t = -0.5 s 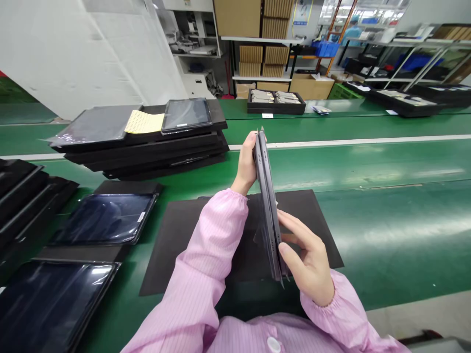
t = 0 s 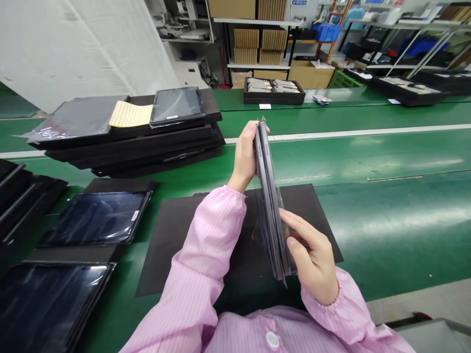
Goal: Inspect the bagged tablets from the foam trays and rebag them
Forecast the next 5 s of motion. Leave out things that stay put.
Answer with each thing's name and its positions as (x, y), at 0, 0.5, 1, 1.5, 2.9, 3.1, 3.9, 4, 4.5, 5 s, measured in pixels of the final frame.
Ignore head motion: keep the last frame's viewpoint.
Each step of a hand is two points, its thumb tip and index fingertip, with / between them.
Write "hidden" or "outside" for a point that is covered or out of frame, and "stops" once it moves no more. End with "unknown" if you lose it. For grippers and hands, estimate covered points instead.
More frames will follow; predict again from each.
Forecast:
bagged grey tablet: (268, 204) (270, 207) (275, 216) (287, 237) (279, 238) (286, 212) (282, 222) (284, 221) (287, 218) (289, 214)
bagged grey tablet: (275, 201) (279, 204) (284, 214) (299, 238) (294, 236) (300, 206) (297, 220) (299, 219) (302, 215) (304, 212)
left hand: (249, 115)/(267, 136) (256, 113)/(272, 137) (266, 118)/(279, 142) (290, 149)/(302, 155) unknown
right hand: (290, 237)/(276, 212) (284, 246)/(278, 216) (286, 240)/(280, 215) (298, 212)/(294, 184) (283, 245)/(290, 204) (281, 246)/(292, 201) (281, 286)/(281, 205) (285, 281)/(283, 204) (289, 271)/(283, 195) (280, 276)/(279, 192)

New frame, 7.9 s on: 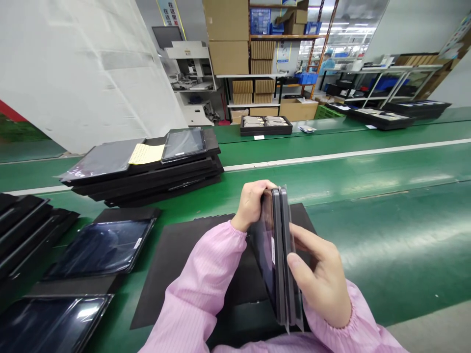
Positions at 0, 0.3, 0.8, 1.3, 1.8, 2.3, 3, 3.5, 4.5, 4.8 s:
bagged grey tablet: (272, 253) (289, 267) (290, 255) (259, 233) (245, 215) (242, 211) (243, 210) (243, 211) (251, 225) (257, 235)
bagged grey tablet: (288, 253) (309, 270) (307, 257) (268, 229) (252, 212) (248, 207) (250, 206) (250, 207) (260, 224) (266, 234)
left hand: (268, 176)/(272, 200) (286, 190)/(289, 212) (269, 183)/(280, 194) unknown
right hand: (285, 250)/(272, 219) (308, 229)/(301, 243) (291, 255)/(285, 229) (266, 284)/(260, 234) (257, 278)/(244, 225) (262, 260)/(244, 220) (266, 251)/(244, 218) (266, 257)/(244, 220) (263, 243)/(253, 211) (268, 218)/(265, 188)

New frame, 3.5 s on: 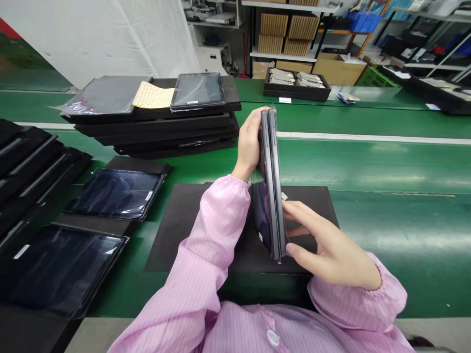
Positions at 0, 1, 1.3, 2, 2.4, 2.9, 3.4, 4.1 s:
bagged grey tablet: (267, 186) (281, 207) (290, 221) (283, 211) (282, 209) (283, 208) (291, 220) (289, 240)
bagged grey tablet: (277, 183) (292, 207) (302, 223) (294, 213) (293, 211) (294, 208) (303, 222) (302, 242)
left hand: (257, 108)/(274, 114) (287, 113)/(302, 125) (304, 131)/(315, 136) (303, 138)/(306, 129) (302, 137)/(303, 122) (300, 137)/(294, 126) (317, 150)/(309, 128) (300, 209)/(321, 157)
right hand: (289, 243)/(270, 198) (290, 228)/(283, 189) (304, 202)/(311, 163) (302, 184)/(299, 153) (302, 181)/(296, 151) (303, 178)/(294, 152) (308, 190)/(310, 162) (303, 201)/(328, 163)

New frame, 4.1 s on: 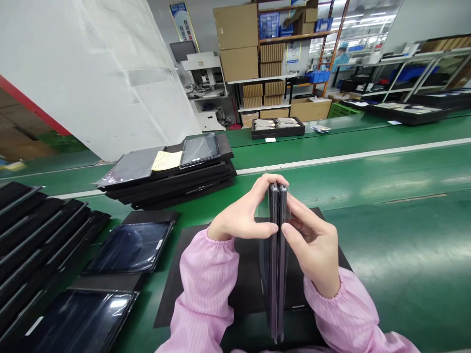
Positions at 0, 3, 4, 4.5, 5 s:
bagged grey tablet: (272, 257) (258, 288) (258, 303) (254, 300) (247, 261)
bagged grey tablet: (283, 257) (277, 281) (275, 301) (271, 301) (260, 257)
left hand: (278, 230)/(285, 189) (288, 297)/(299, 262) (294, 352)/(292, 275) (290, 345)/(297, 342) (278, 324)/(261, 252)

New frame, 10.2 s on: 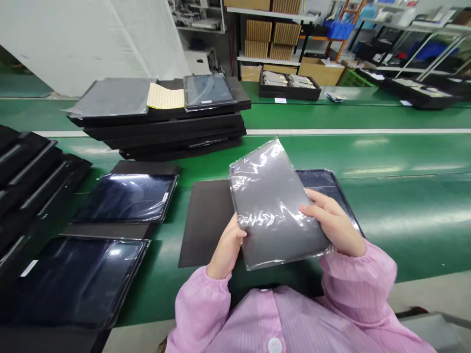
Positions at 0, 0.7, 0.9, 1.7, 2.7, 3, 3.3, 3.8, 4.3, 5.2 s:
bagged grey tablet: (276, 206) (229, 223) (234, 218) (336, 175) (403, 166) (397, 165) (390, 164) (390, 164) (390, 164) hidden
bagged grey tablet: (327, 198) (327, 198) (327, 198) outside outside hidden hidden hidden (375, 189) hidden
black foam tray: (269, 221) (269, 221) (280, 217) (390, 209) (427, 195) (409, 190) (386, 184) (386, 184) (386, 184) hidden
clear plastic film with white label: hidden hidden hidden (254, 210) (254, 210) (254, 210) (254, 210) (254, 210) (254, 203) (227, 211)
left hand: (244, 234)/(247, 215) (211, 219)/(209, 211) (205, 216)/(191, 204) (304, 169)/(284, 153) unknown
right hand: (295, 206)/(280, 197) (346, 200)/(344, 192) (344, 204)/(342, 203) outside outside unknown

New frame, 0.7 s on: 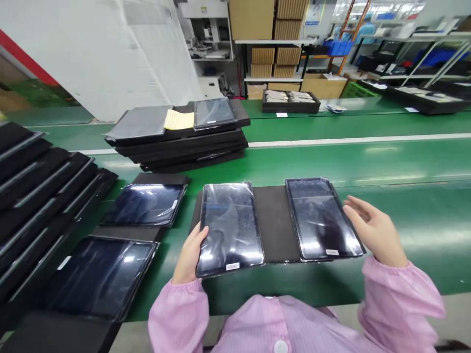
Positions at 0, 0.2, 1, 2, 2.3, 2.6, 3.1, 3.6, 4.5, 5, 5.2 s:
bagged grey tablet: (229, 227) (233, 223) (329, 182) (409, 172) (400, 171) (391, 170) (391, 170) (391, 170) hidden hidden hidden
bagged grey tablet: (322, 218) (322, 218) outside outside hidden hidden hidden (364, 195) hidden hidden hidden
black foam tray: (275, 225) (277, 224) (384, 215) (437, 202) (412, 197) (383, 190) (383, 190) (383, 190) hidden hidden hidden
clear plastic film with white label: hidden hidden (250, 215) (250, 215) (250, 215) (250, 215) (250, 215) (251, 210) (224, 215) (258, 214) (265, 218)
left hand: (212, 224)/(211, 217) (206, 220)/(195, 210) (298, 177)/(280, 162) unknown
right hand: (339, 206)/(340, 199) (340, 211)/(341, 210) outside outside unknown

